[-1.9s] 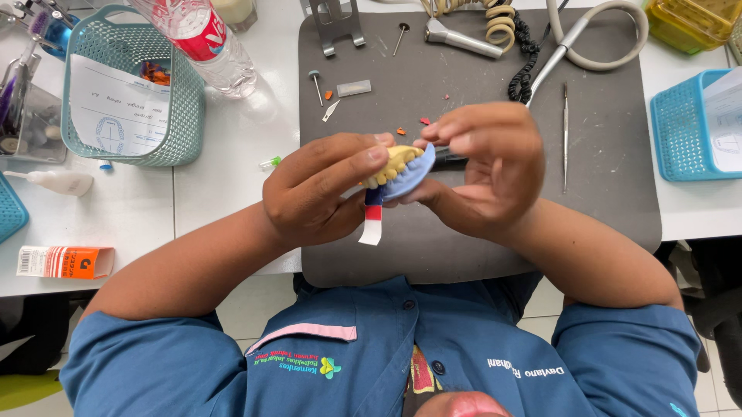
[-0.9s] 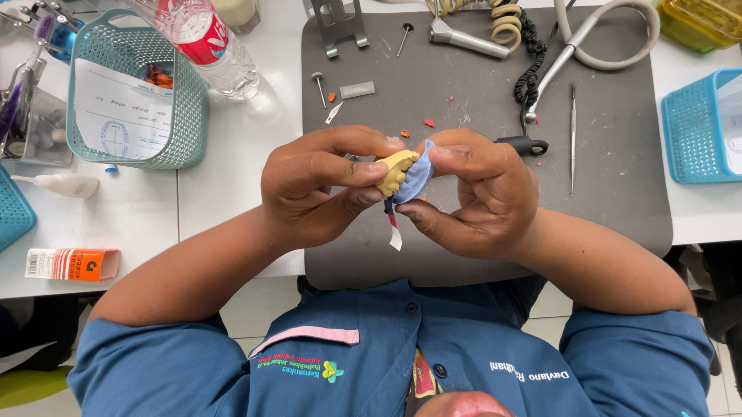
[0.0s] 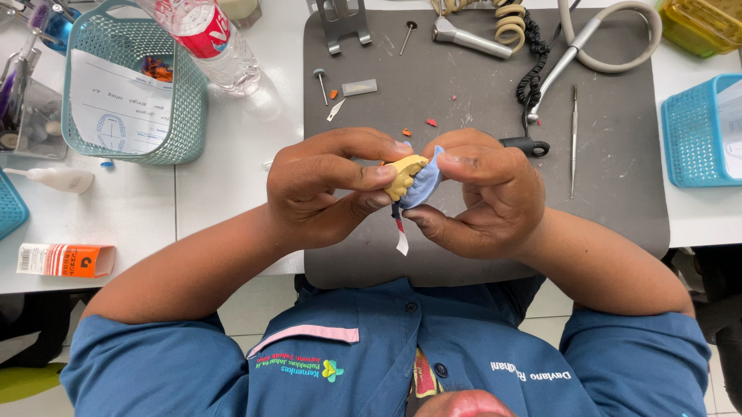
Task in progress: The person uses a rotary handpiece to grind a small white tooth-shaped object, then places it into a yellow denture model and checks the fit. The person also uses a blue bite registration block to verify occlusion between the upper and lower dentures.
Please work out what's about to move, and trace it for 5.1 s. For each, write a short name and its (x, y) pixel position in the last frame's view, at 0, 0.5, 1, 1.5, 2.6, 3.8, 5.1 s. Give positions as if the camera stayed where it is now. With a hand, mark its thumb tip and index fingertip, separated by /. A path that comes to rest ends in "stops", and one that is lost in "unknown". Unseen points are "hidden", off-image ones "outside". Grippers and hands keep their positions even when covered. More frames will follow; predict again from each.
yellow dental model: (405, 175) (403, 172) (402, 188) (398, 195) (386, 141) (386, 158) (374, 155)
blue dental model: (423, 182) (422, 182) (403, 209) (401, 212) (406, 161) (406, 174) (371, 176)
blue and red articulating paper strip: (399, 227) (391, 225) (353, 210) (354, 218) (418, 146) (421, 150) (409, 176)
left hand: (390, 204)/(389, 180) (391, 199)/(394, 169) (389, 213)/(401, 167) (377, 192)/(402, 174) (371, 174)/(379, 137) (371, 172)/(376, 151) (398, 180)/(387, 130)
right hand: (415, 215)/(445, 158) (413, 222)/(444, 160) (401, 227)/(440, 167) (394, 231)/(414, 182) (388, 191)/(425, 130) (392, 213)/(425, 151) (404, 182)/(408, 153)

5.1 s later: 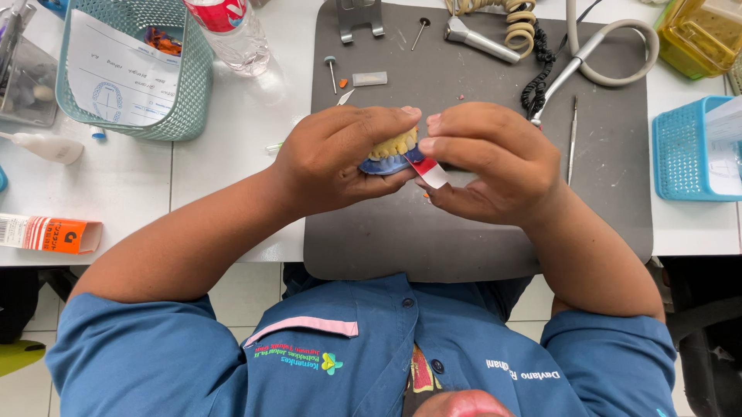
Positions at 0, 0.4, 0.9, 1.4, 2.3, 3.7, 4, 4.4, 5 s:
yellow dental model: (392, 144) (398, 149) (389, 152) (330, 106) (381, 108) (402, 113) (384, 102) (373, 102) (350, 100)
blue dental model: (387, 164) (386, 169) (384, 166) (359, 122) (451, 79) hidden (451, 95) (449, 94) (445, 93)
blue and red articulating paper strip: (425, 167) (421, 167) (428, 161) (435, 76) (438, 67) stops
small white tooth crown: hidden hidden hidden hidden (455, 84) (440, 88) (449, 79) (431, 107) (404, 134)
left hand: (412, 171)/(410, 118) (408, 168)/(411, 124) (404, 166)/(408, 121) (377, 139)/(378, 80) (354, 83)/(385, 78) (384, 87)/(396, 76) (377, 68)/(378, 68) (391, 115)/(389, 100) (396, 139)/(399, 127)
right hand: (420, 173)/(432, 142) (424, 158)/(425, 154) (431, 152)/(441, 155) (452, 67)/(458, 47) (458, 98)/(470, 79) (440, 99)/(444, 89) (450, 87)/(452, 73) (439, 114)/(440, 101) (419, 140)/(409, 108)

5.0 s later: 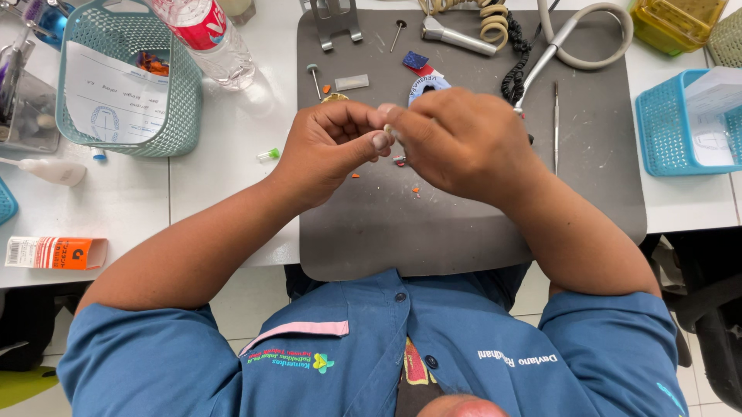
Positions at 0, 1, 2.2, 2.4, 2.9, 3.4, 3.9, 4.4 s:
small white tooth crown: (388, 132) (372, 151) (387, 169) stops
black rotary handpiece: hidden (438, 137) (424, 160) stops
left hand: (382, 137)/(385, 126) (373, 169)/(360, 151) (385, 184)/(376, 168) stops
right hand: (402, 136)/(388, 106) (400, 161)/(432, 138) (381, 191)/(436, 160) stops

